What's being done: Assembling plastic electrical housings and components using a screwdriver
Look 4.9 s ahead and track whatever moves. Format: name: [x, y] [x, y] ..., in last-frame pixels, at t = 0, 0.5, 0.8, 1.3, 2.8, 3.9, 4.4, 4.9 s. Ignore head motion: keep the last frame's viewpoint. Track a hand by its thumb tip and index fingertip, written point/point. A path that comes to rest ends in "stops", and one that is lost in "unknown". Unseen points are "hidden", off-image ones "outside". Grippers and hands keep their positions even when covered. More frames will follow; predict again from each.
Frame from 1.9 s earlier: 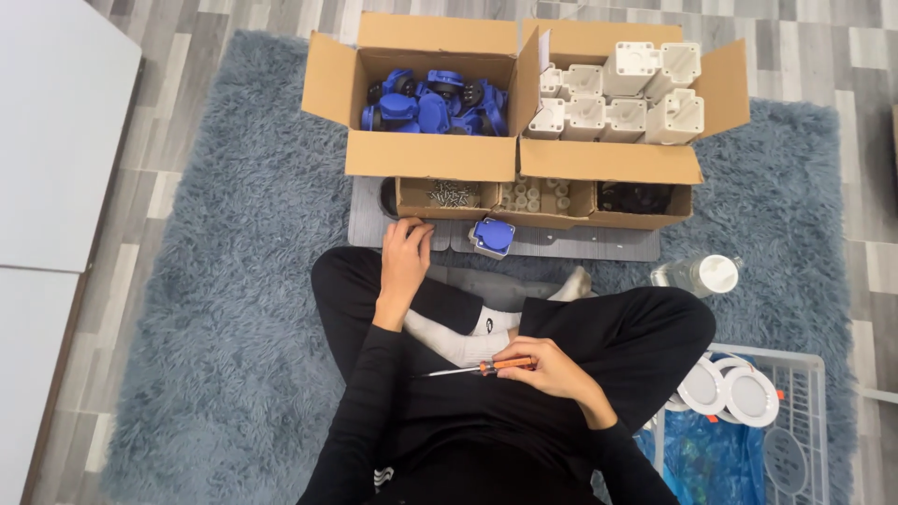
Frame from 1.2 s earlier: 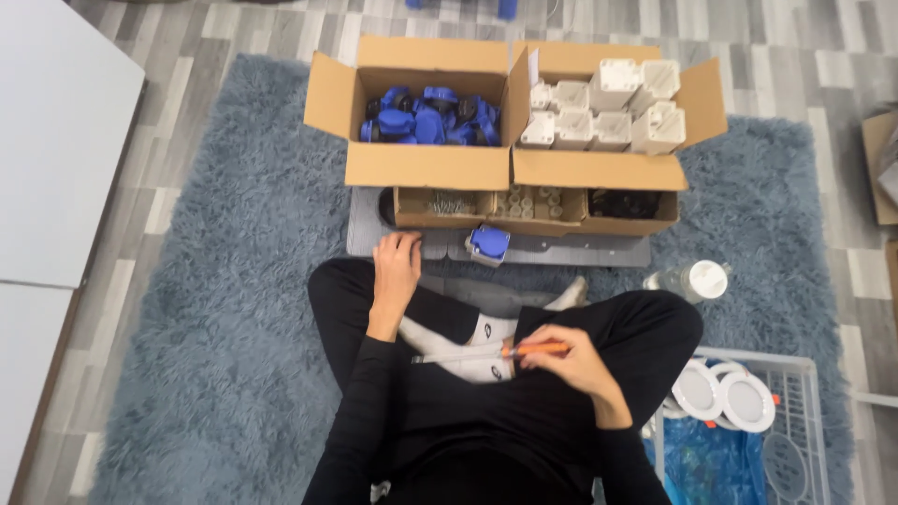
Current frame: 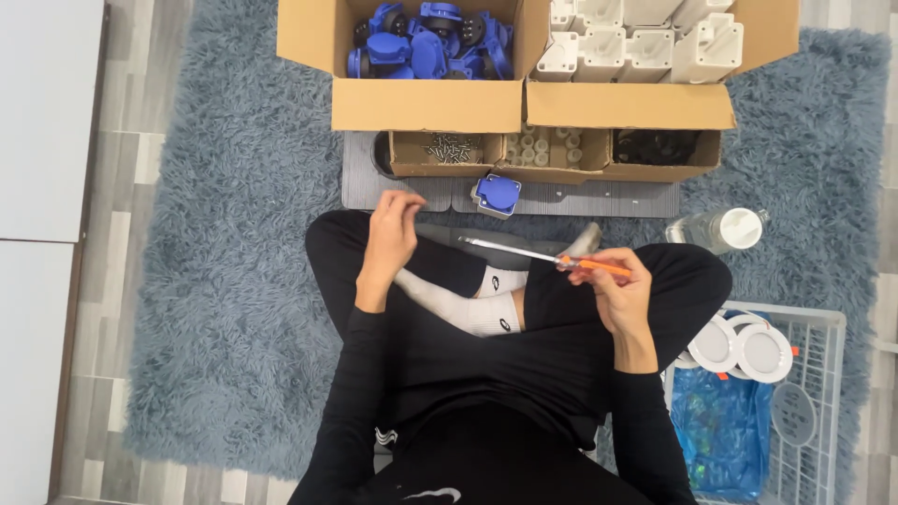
orange-handled screwdriver: [561, 260] [575, 246] [577, 248] [590, 247] [553, 200] [550, 201] [549, 200] [535, 209]
white housing with blue cap: [497, 195] [497, 195] [497, 195] [497, 195] [497, 215] [499, 211] stops
small metal screw: hidden [471, 229] [473, 233] [489, 248] hidden hidden hidden hidden
left hand: [416, 205]/[425, 203] [462, 231]/[472, 224] [463, 234]/[474, 226] [476, 249]/[487, 247] [514, 230]/[505, 209] stops
right hand: [594, 271]/[594, 257] [611, 255]/[623, 241] [613, 253]/[626, 241] [615, 249]/[645, 224] [540, 198]/[561, 145] [548, 201]/[548, 137] [532, 189]/[542, 142] [543, 213]/[528, 161]

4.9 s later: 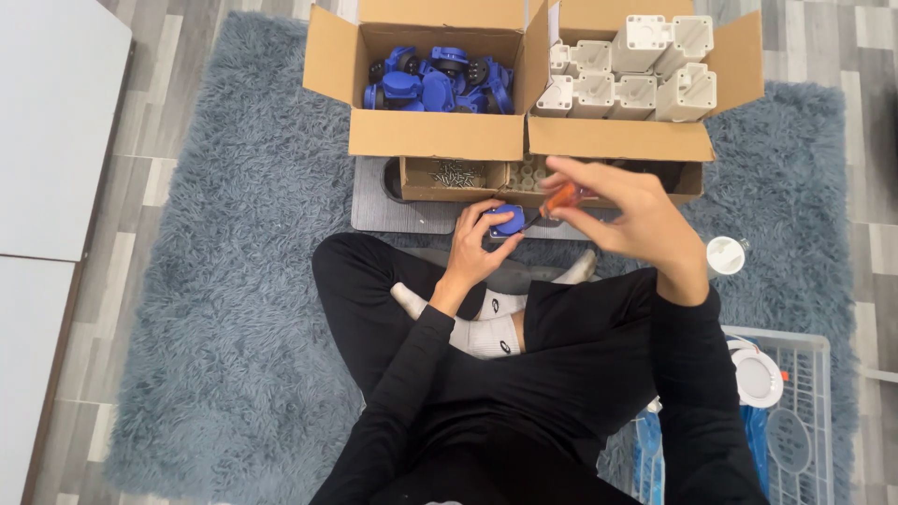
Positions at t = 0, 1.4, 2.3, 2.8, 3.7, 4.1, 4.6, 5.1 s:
orange-handled screwdriver: [550, 206] [554, 208] [553, 210] [562, 195] [566, 195] [567, 201] [596, 216] [526, 320]
right hand: [556, 212]/[544, 161] [573, 208]/[554, 145] [569, 210]/[547, 148] [540, 186]/[556, 143] [548, 193]/[566, 133] [557, 200]/[560, 151] [582, 196]/[621, 155] [526, 317]/[519, 299]

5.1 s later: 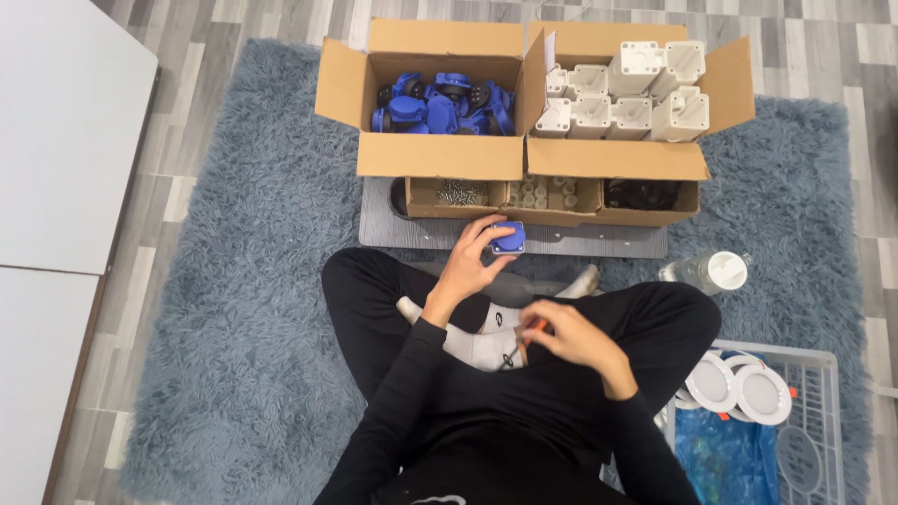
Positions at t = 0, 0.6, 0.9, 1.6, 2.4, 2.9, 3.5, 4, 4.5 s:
white housing with blue cap: [507, 238] [509, 275] [520, 289] [501, 310] [495, 290] [496, 296] [501, 286] [495, 297] [502, 291]
left hand: [516, 257]/[514, 230] [515, 296]/[511, 252] [517, 310]/[523, 268] [484, 287]/[500, 279] [497, 307]/[494, 270] [489, 284]/[499, 275] [500, 310]/[500, 268] [479, 278]/[500, 275] [500, 314]/[499, 269]
right hand: [527, 334]/[520, 317] [531, 293]/[542, 253] [508, 297]/[523, 263] [498, 332]/[503, 292] [505, 296]/[503, 276] [500, 311]/[503, 278] [506, 301]/[512, 267] [500, 318]/[503, 279] [513, 299]/[517, 265]

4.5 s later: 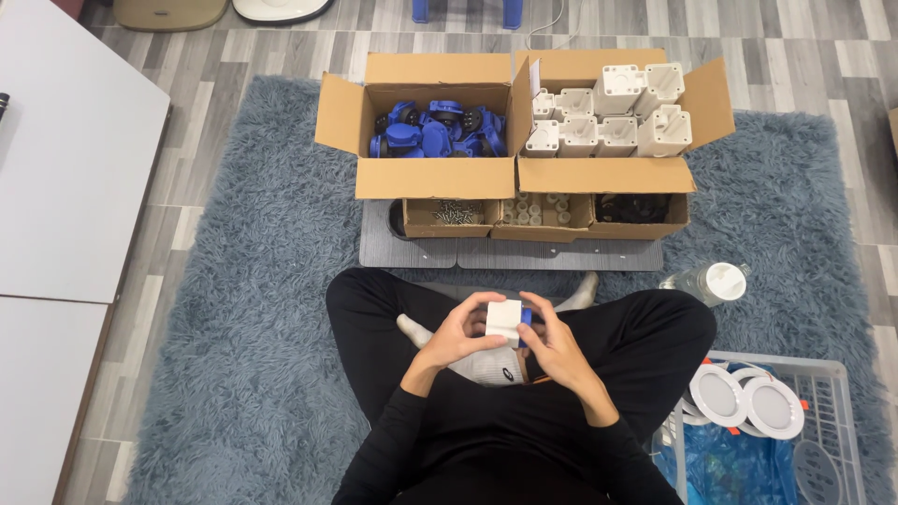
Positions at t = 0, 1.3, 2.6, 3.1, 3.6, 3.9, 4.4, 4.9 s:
white housing with blue cap: [507, 320] [507, 323] [509, 320] [508, 320] [512, 319] [519, 315] [533, 312] [528, 318]
left hand: [506, 343]/[503, 299] [501, 332]/[504, 300] [506, 351]/[505, 296] [497, 326]/[500, 294] [503, 339]/[505, 302] [503, 346]/[500, 300] [596, 486]/[613, 503] [603, 501]/outside
right hand: [518, 327]/[521, 294] [512, 332]/[513, 303] [515, 327]/[514, 295] [507, 342]/[510, 303] [522, 317]/[513, 294] [518, 327]/[521, 293] [531, 328]/[536, 293] [527, 332]/[531, 298]

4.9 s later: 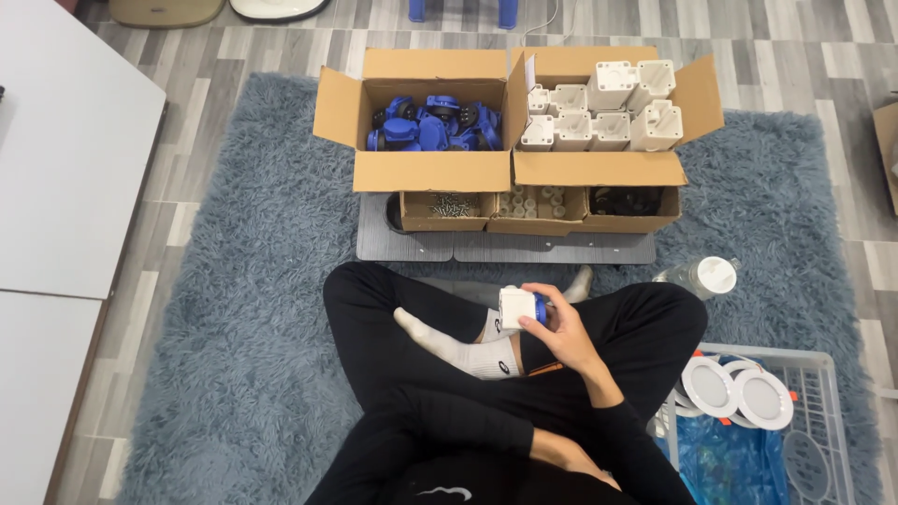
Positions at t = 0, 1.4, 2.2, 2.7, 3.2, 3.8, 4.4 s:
white housing with blue cap: [522, 309] [522, 317] [509, 327] [501, 314] [498, 310] [505, 312] [506, 316]
left hand: [596, 488]/[609, 504] outside [498, 309]/[513, 308] [495, 320]/[500, 292] [494, 321]/[498, 289] [507, 329]/[503, 286] [495, 302]/[507, 292]
right hand: [521, 322]/[525, 289] [521, 333]/[526, 297] [504, 347]/[503, 312] [489, 428]/[514, 424] [506, 429]/[530, 420] [527, 309]/[527, 292] [507, 337]/[512, 298]

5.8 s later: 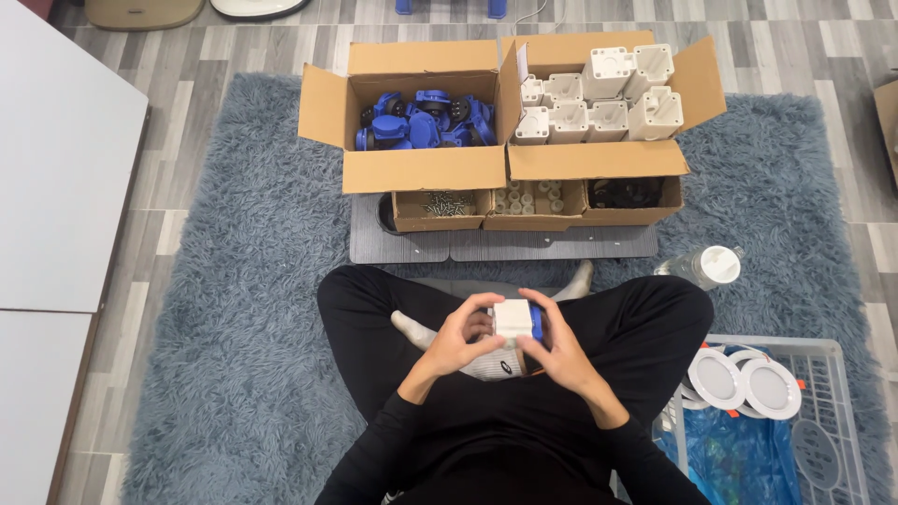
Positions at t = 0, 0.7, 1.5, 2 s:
white housing with blue cap: [516, 320] [505, 327] [508, 323] [511, 338]
left hand: [505, 341]/[502, 300] [486, 319]/[500, 304] [502, 346]/[496, 295] [503, 357]/[499, 316]
right hand: [514, 341]/[522, 293] [505, 353]/[518, 298] [508, 348]/[516, 299] [507, 362]/[512, 319]

